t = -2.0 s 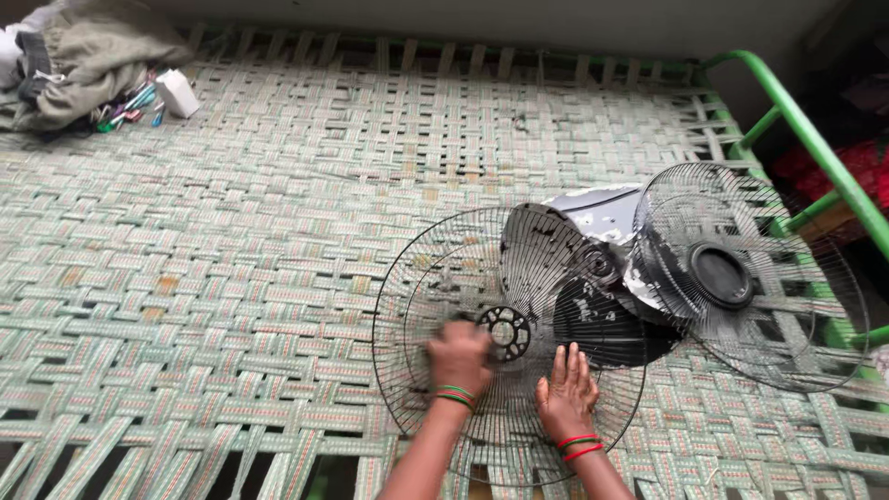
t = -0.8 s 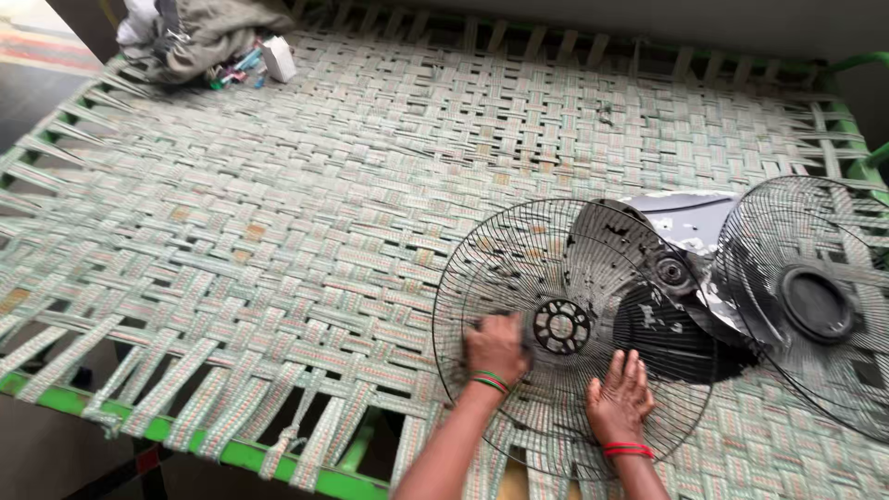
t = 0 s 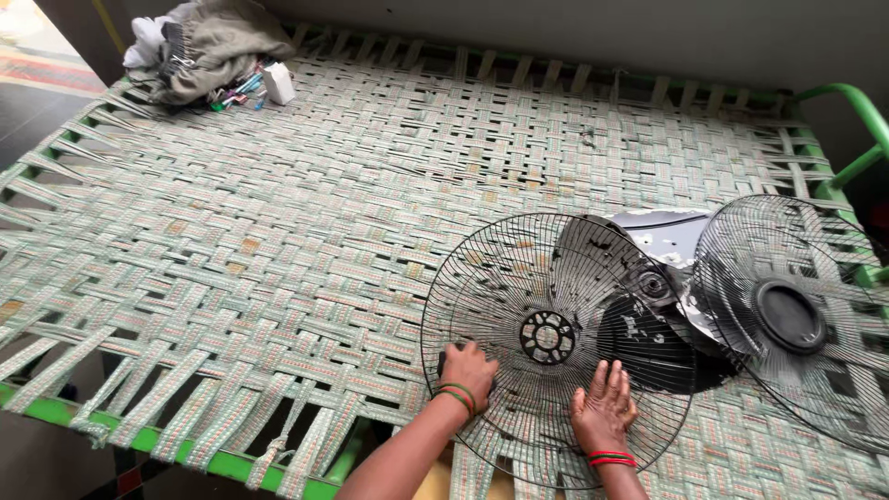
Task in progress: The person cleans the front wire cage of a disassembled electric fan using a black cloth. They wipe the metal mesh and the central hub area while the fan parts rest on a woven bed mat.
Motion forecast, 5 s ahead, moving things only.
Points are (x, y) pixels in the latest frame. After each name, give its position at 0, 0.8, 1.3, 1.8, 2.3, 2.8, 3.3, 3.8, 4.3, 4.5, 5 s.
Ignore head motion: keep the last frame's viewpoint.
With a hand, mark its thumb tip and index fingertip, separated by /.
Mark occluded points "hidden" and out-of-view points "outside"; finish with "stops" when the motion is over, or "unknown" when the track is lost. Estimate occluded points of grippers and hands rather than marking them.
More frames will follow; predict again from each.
black cloth: (453, 361) (491, 357) (478, 399) (511, 361) (469, 424) (498, 384) (486, 340) (489, 308) (440, 335) (490, 293) (451, 281)
left hand: (484, 393)/(485, 368) (521, 380)/(517, 354) (506, 426)/(506, 390) (544, 388)/(543, 347) (497, 443)/(499, 413) (517, 409)/(528, 380) (514, 356)/(514, 326) (517, 333)/(515, 307) (475, 355)/(475, 346) (522, 320)/(519, 297) (485, 294)/(482, 293)

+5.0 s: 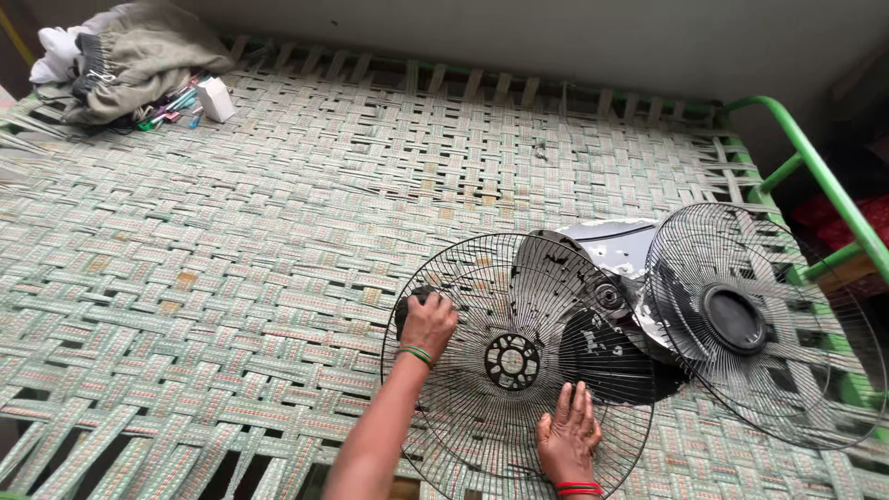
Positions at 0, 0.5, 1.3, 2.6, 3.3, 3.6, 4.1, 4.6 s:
black cloth: (414, 308) (461, 367) (537, 429) (567, 341) (562, 301) (506, 329) (513, 305) (512, 303)
left hand: (449, 320)/(446, 319) (486, 388)/(485, 364) (542, 435)/(534, 406) (506, 409)/(508, 376) (506, 414)/(511, 377) (508, 414)/(511, 378) (505, 405)/(503, 370) (506, 408)/(488, 365)
right hand: (545, 416)/(570, 384) (546, 415)/(570, 383) (554, 413)/(568, 383) (569, 363)/(579, 323) (556, 319)/(560, 290) (495, 362)/(491, 334) (497, 331)/(501, 315) (501, 329)/(501, 314)

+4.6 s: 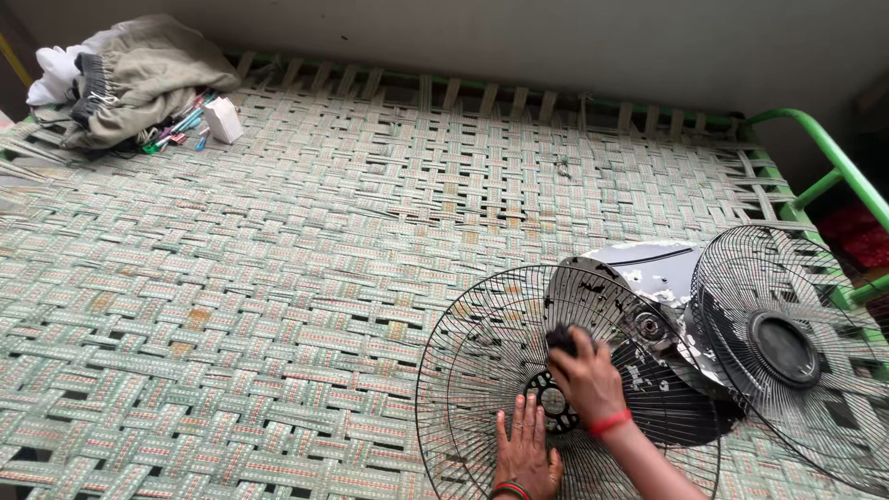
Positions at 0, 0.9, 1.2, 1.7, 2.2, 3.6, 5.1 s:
black cloth: (564, 342) (552, 338) (556, 330) (544, 358) (514, 303) (489, 330) (572, 368)
left hand: (557, 454)/(536, 406) (554, 454)/(536, 405) (561, 457)/(542, 408) (561, 453)/(541, 406) (562, 453)/(541, 402) (559, 451)/(536, 404) (565, 448)/(520, 388)
right hand: (553, 370)/(552, 354) (546, 356)/(542, 342) (547, 325)/(549, 311) (539, 359)/(538, 342) (497, 346)/(501, 311) (502, 349)/(487, 322) (562, 385)/(562, 362)

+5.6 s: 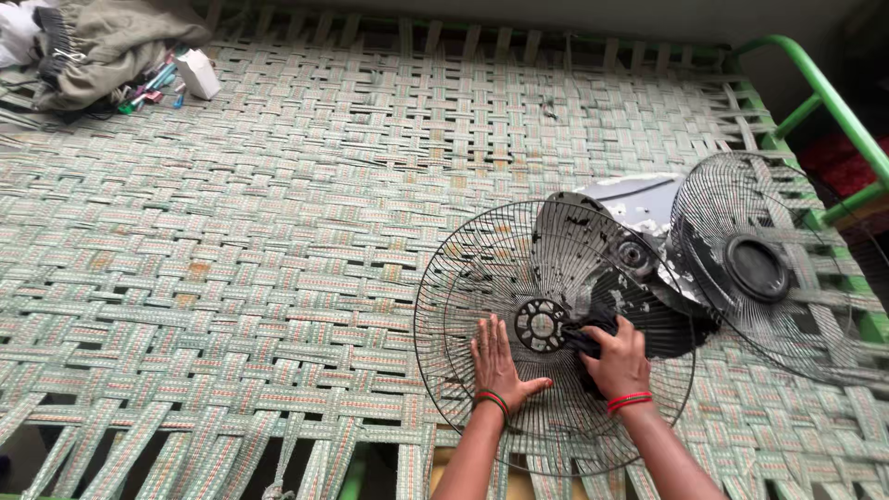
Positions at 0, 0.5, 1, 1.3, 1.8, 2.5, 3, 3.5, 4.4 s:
black cloth: (592, 342) (590, 412) (581, 369) (626, 401) (581, 386) (573, 398) (553, 339) (584, 406) (566, 407)
wire fan cage with perforated hub: (542, 325) (543, 333) (548, 332) (545, 333) (545, 336) (511, 326) (505, 333) (518, 343) (492, 339)
left hand: (550, 385)/(495, 321) (540, 408)/(513, 331) (541, 408)/(518, 336) (538, 409)/(515, 336) (519, 409)/(514, 348) (399, 317)/(398, 306) (522, 370)/(508, 335) (540, 372)/(521, 351) (499, 353)/(492, 349)
right hand: (580, 356)/(583, 330) (602, 437)/(592, 408) (586, 385)/(581, 356) (628, 396)/(620, 370) (572, 396)/(574, 369) (569, 404)/(571, 372) (555, 364)/(547, 337) (589, 428)/(580, 393) (581, 415)/(559, 400)

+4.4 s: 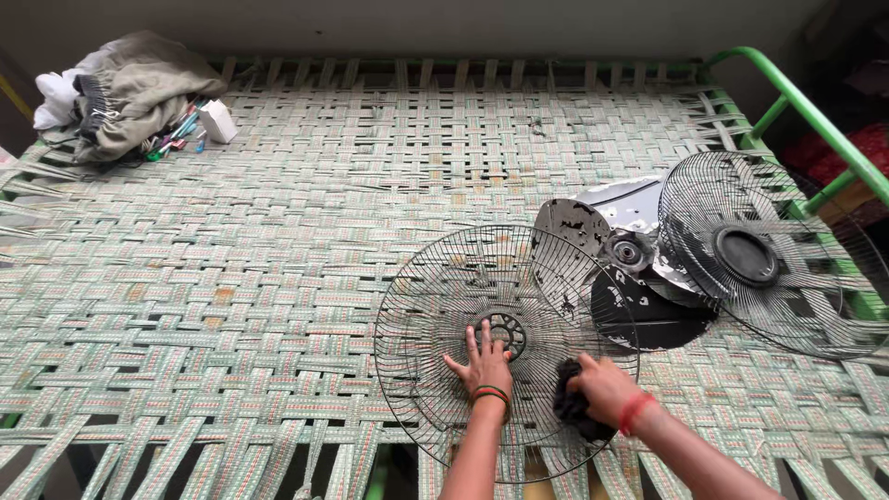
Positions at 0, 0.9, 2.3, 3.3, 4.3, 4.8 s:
black cloth: (574, 397) (547, 326) (525, 318) (513, 317) (530, 283) (536, 282)
left hand: (506, 351)/(500, 347) (504, 355)/(495, 344) (498, 354)/(490, 341) stops
right hand: (588, 404)/(566, 391) (561, 351)/(538, 333) (527, 343)/(519, 327) (515, 345)/(512, 333) (529, 300)/(526, 291) (531, 297)/(531, 288)

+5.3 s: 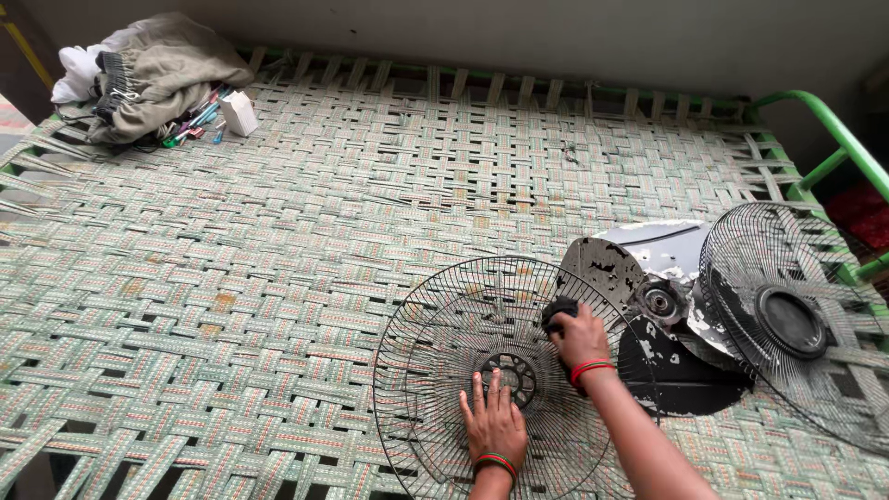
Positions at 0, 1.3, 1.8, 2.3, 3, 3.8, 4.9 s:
black cloth: (560, 317) (539, 390) (559, 402) (559, 414) (567, 435) (583, 462) (518, 322)
wire fan cage with perforated hub: (504, 381) (503, 377) (505, 383) (502, 384) (486, 390) (494, 389) (487, 391)
left hand: (514, 406)/(503, 385) (512, 403)/(503, 382) (510, 409)/(503, 385) (512, 406)/(504, 384) (566, 463)/(585, 402) (559, 463)/(588, 444) (504, 318)/(510, 306)
right hand: (555, 334)/(554, 322) (535, 428)/(532, 408) (551, 433)/(550, 416) (552, 440)/(551, 419) (569, 450)/(572, 412) (601, 463)/(590, 438) (577, 453)/(577, 417)

